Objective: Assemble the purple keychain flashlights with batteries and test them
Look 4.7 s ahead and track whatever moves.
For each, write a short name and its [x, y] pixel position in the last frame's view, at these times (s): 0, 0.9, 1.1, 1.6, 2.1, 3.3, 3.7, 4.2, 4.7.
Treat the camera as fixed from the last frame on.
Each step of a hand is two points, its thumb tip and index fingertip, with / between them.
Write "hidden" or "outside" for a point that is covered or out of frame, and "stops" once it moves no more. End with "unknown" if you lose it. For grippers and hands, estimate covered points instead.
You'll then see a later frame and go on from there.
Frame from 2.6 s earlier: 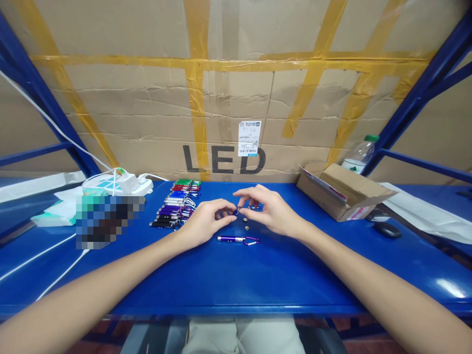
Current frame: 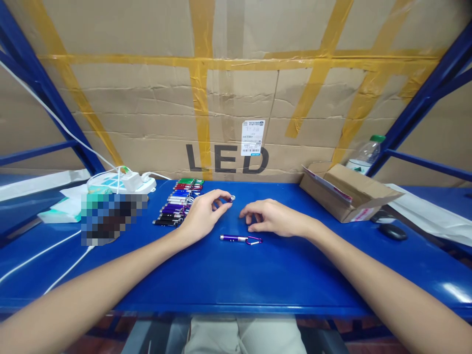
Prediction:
blue keychain flashlight: [228, 200] [236, 211] [236, 207] [235, 205] [234, 209] [233, 211] [233, 213] [232, 212] [231, 209]
flashlight end cap with carabiner: [255, 207] [255, 207] [255, 207] [251, 206] [248, 204] [243, 209] stops
left hand: [231, 204]/[233, 199] [238, 214]/[240, 211] [237, 212]/[239, 206] [236, 211]/[242, 201] [236, 213]/[238, 207] [238, 213]/[236, 212] [236, 215]/[236, 212] [235, 213]/[232, 214] [236, 211]/[237, 209]
right hand: [249, 229]/[241, 222] [245, 208]/[237, 198] [252, 196]/[245, 190] [254, 209]/[251, 211] [250, 202]/[249, 203] [243, 207]/[244, 208] [239, 212]/[244, 211] [240, 213]/[245, 210] [241, 208]/[244, 213]

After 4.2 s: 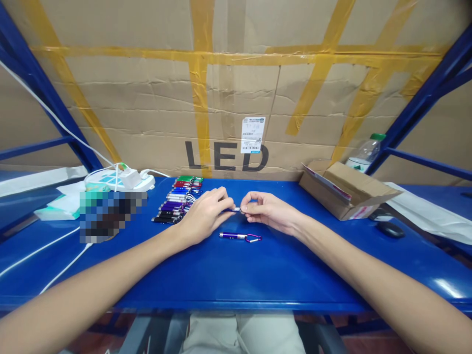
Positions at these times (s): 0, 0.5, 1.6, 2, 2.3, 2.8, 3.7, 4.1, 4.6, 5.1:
blue keychain flashlight: [232, 209] [232, 207] [238, 208] [236, 208] [236, 211] [235, 211] [235, 212] [236, 208] [235, 196] [237, 219]
flashlight end cap with carabiner: [243, 210] [241, 207] [256, 204] [253, 205] [248, 205] [246, 203] [244, 205] [243, 204] [243, 196] [249, 218]
left hand: [235, 210]/[232, 212] [236, 209]/[237, 207] [239, 213]/[239, 208] [238, 212]/[238, 209] [239, 215]/[238, 211] [238, 215]/[238, 211] [239, 215]/[237, 212] [239, 213]/[239, 211] [234, 199]/[235, 198] [239, 217]/[240, 218]
right hand: [240, 211]/[245, 207] [241, 206]/[244, 211] [253, 196]/[254, 200] [257, 206]/[256, 205] [252, 203]/[254, 208] [248, 203]/[249, 204] [244, 210]/[238, 206] [243, 206]/[236, 205] [244, 200]/[238, 198] [251, 218]/[249, 219]

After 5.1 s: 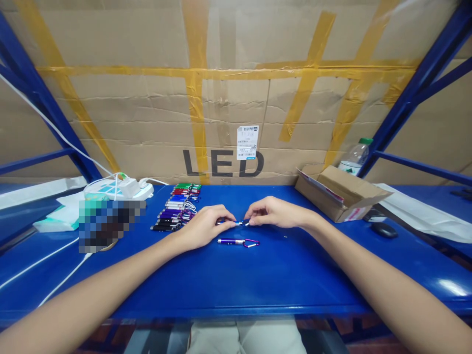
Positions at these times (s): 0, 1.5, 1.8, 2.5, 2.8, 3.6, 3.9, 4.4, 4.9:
purple keychain flashlight: [232, 242] [231, 239] [234, 235] [241, 202] [239, 210] [244, 207] [245, 209] [246, 207] [245, 212]
left hand: [236, 222]/[237, 223] [228, 204]/[227, 210] [217, 184]/[227, 197] [200, 177]/[224, 191] [195, 175]/[223, 188] stops
right hand: [248, 223]/[246, 224] [233, 244]/[236, 240] [236, 238]/[240, 236] [242, 207]/[235, 205] [239, 214]/[234, 215] [243, 211]/[240, 212] [244, 213]/[240, 213] [245, 211]/[241, 213] [244, 215]/[241, 219]

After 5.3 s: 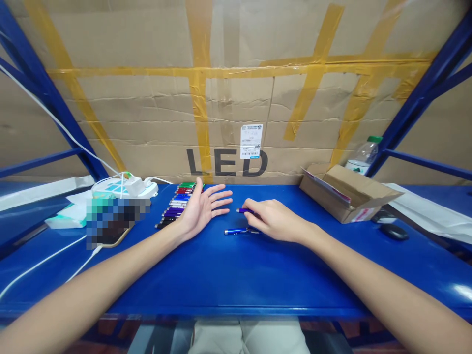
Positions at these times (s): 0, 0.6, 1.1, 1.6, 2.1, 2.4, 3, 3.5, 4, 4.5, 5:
purple keychain flashlight: [246, 210] [243, 207] [244, 209] [242, 211] [242, 213] [242, 212] [242, 213] [241, 220] [243, 242] stops
blue keychain flashlight: [237, 231] [237, 231] [237, 231] [237, 231] [237, 231] [237, 231] [237, 231] [237, 231] [237, 231] [235, 232] [235, 214]
right hand: [245, 213]/[244, 215] [246, 213]/[238, 210] [247, 215]/[239, 213] [245, 217]/[238, 218] [245, 217]/[238, 220] [244, 218]/[238, 220] [244, 219]/[238, 221] [242, 226]/[238, 225] [243, 251]/[245, 244] [239, 232]/[234, 226] [240, 218]/[236, 218]

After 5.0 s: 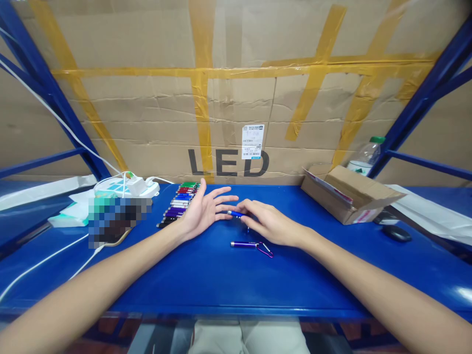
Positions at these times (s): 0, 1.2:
blue keychain flashlight: [237, 214] [250, 209]

